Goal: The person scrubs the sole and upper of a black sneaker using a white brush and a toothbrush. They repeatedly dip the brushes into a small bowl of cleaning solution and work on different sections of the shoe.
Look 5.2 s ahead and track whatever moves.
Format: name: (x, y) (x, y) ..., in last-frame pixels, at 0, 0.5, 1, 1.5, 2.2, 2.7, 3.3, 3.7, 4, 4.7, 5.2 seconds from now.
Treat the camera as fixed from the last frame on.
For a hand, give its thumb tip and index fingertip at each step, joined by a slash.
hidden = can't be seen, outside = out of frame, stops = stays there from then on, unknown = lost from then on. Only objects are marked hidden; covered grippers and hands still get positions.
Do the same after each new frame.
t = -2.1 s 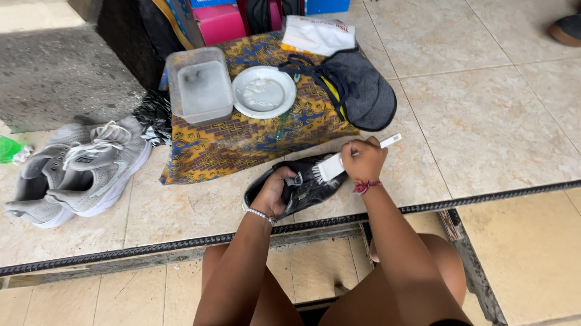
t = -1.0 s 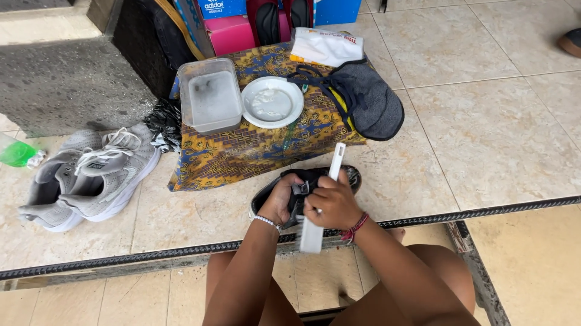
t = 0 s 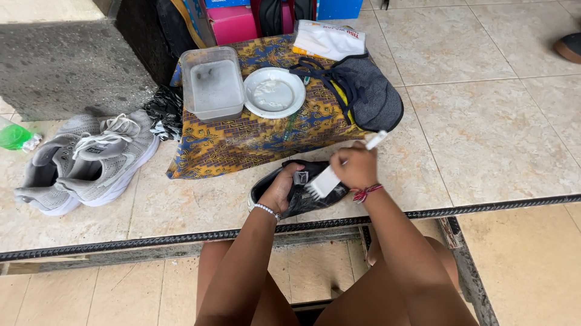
white scrub brush: (342, 168) (348, 163) (337, 168) (337, 175) (334, 176) (330, 169) (322, 173) (327, 169) (357, 158) (324, 184) (350, 170)
left hand: (296, 169)/(301, 177) (298, 165)/(303, 174) (295, 162)/(301, 171) (294, 163)/(300, 171) (293, 162)/(299, 171) (307, 157)/(314, 167) (302, 157)/(311, 167) (302, 158)/(307, 169) (301, 153)/(311, 167) (291, 150)/(308, 166) (283, 158)/(294, 168)
right hand: (334, 155)/(338, 165) (343, 151)/(350, 164) (330, 154)/(335, 168) (335, 158)/(334, 168) (327, 161)/(332, 173) (329, 149)/(335, 168) (319, 157)/(320, 169) (322, 149)/(323, 163) (355, 144)/(354, 154) (313, 178)/(316, 184) (346, 156)/(347, 165)

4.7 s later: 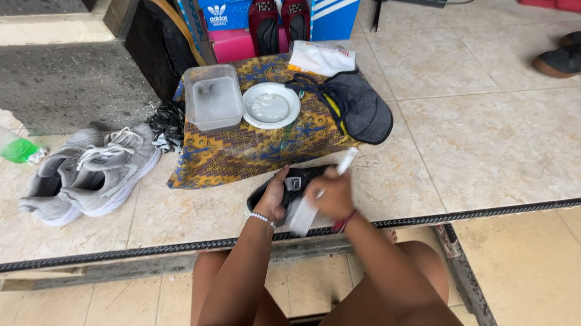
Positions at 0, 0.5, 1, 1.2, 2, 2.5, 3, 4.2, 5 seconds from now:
black sneaker with gum sole: (297, 192) (301, 191) (302, 190) (296, 191) (302, 187) (306, 193) (310, 189) (329, 178) (321, 181)
white scrub brush: (320, 196) (345, 182) (358, 174) (314, 198) (325, 189) (351, 174) (353, 168) (320, 192) (371, 160)
left hand: (288, 163)/(305, 179) (281, 172)/(292, 182) (289, 171)/(299, 179) (293, 172)/(301, 178) (330, 209)/(326, 198) (329, 214)/(324, 218) (330, 225)/(327, 230) (318, 212)/(291, 183) (304, 211)/(282, 182)
right hand: (309, 190)/(312, 196) (340, 169)/(342, 178) (360, 161)/(359, 172) (306, 185)/(312, 197) (314, 175)/(319, 189) (347, 162)/(348, 170) (344, 157)/(345, 163) (312, 179)/(318, 190) (365, 150)/(369, 155)

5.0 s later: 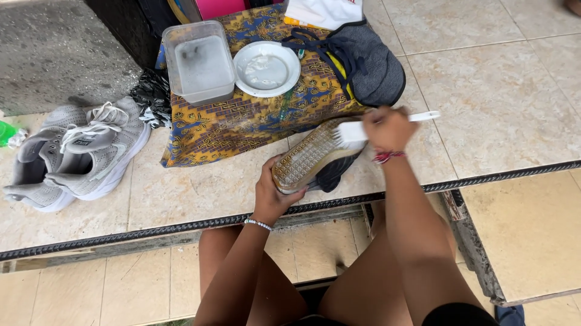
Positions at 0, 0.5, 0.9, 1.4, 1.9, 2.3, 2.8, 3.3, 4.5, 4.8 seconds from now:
black sneaker with gum sole: (322, 154) (317, 159) (336, 156) (320, 167) (319, 164) (309, 171) (319, 160) (319, 154) (318, 156) (311, 158)
white scrub brush: (377, 127) (355, 130) (302, 150) (327, 146) (374, 135) (350, 142) (372, 135) (373, 129) (319, 160) (352, 139)
left hand: (305, 187)/(280, 157) (308, 189)/(282, 158) (306, 193)/(287, 164) (307, 195)/(280, 159) (302, 196)/(274, 160) (300, 195)/(276, 161) (298, 187)/(283, 152) (293, 182)/(284, 150) (275, 172)/(279, 154) (276, 170)/(282, 153)
right hand: (370, 115)/(375, 121) (343, 118)/(351, 124) (290, 140)/(298, 148) (319, 135)/(325, 141) (369, 124)/(372, 129) (340, 133)/(351, 138) (365, 124)/(373, 129) (371, 116)/(375, 124) (308, 143)/(316, 154) (343, 129)/(347, 133)

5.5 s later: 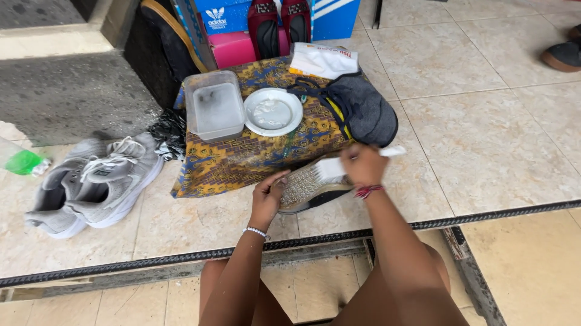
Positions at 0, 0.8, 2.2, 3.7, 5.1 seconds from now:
black sneaker with gum sole: (315, 183) (314, 182) (314, 184) (316, 190) (298, 186)
white scrub brush: (352, 163) (323, 176) (322, 185) (330, 186) (350, 155)
left hand: (282, 186)/(289, 174) (277, 179)/(287, 171) (277, 187)/(286, 178) (302, 219)/(292, 189) (263, 224)/(262, 184)
right hand: (344, 151)/(348, 159) (309, 168)/(322, 176) (312, 174)/(317, 179) (319, 175)/(321, 179) (347, 138)/(351, 153)

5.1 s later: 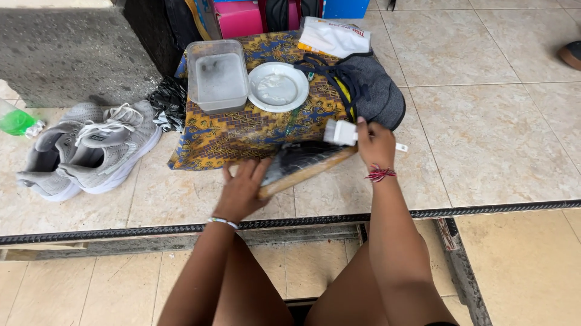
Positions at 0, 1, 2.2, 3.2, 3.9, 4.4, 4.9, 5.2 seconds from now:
white scrub brush: (361, 138) (382, 138) stops
green toothbrush: (296, 112) (296, 112) (311, 81) (308, 116) (312, 165) (309, 165) (300, 184) (346, 148)
left hand: (266, 202)/(268, 161) (291, 153)/(273, 163) (302, 163)/(283, 163) (280, 146)/(278, 163) (280, 145)/(276, 160) (281, 156)/(284, 162) (275, 146)/(278, 162) (266, 143)/(276, 168)
right hand: (360, 120)/(362, 137) (293, 136)/(316, 102) (341, 108)/(334, 93) (340, 132)/(330, 127) (327, 187)/(317, 174) (334, 181)/(321, 175) (318, 202)/(303, 184) (348, 169)/(336, 151)

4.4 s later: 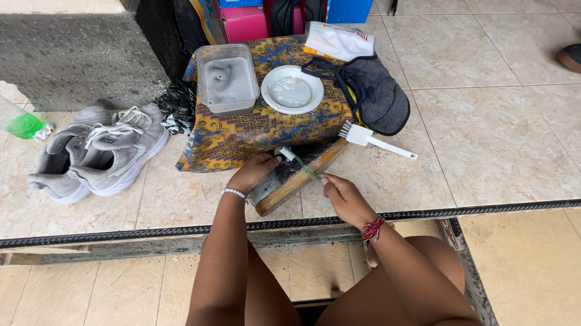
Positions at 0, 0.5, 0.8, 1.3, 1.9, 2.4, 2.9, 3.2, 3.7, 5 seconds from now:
black sneaker with gum sole: (295, 174) (298, 167) (299, 163) (299, 162) (297, 163) (299, 165) (309, 160) (306, 161) (308, 162) (311, 175)
green toothbrush: (305, 167) (296, 185) (341, 150) (300, 173) (326, 158) (356, 153) (339, 150) (349, 156) (336, 167) (347, 157)
left hand: (277, 159)/(281, 165) (272, 149)/(274, 165) (263, 146)/(273, 170) (258, 143)/(274, 152) (260, 145)/(272, 168) (277, 150)/(274, 161) (281, 144)/(281, 164) (289, 142)/(278, 153) (295, 152)/(278, 161) (285, 169)/(282, 157)
right hand: (330, 183)/(317, 177) (314, 203)/(299, 186) (343, 170)/(331, 153) (309, 197)/(295, 187) (329, 181)/(317, 166) (362, 170)/(351, 156) (344, 166)/(333, 162) (359, 167)/(346, 158) (348, 179)/(336, 171) (349, 170)/(341, 154)

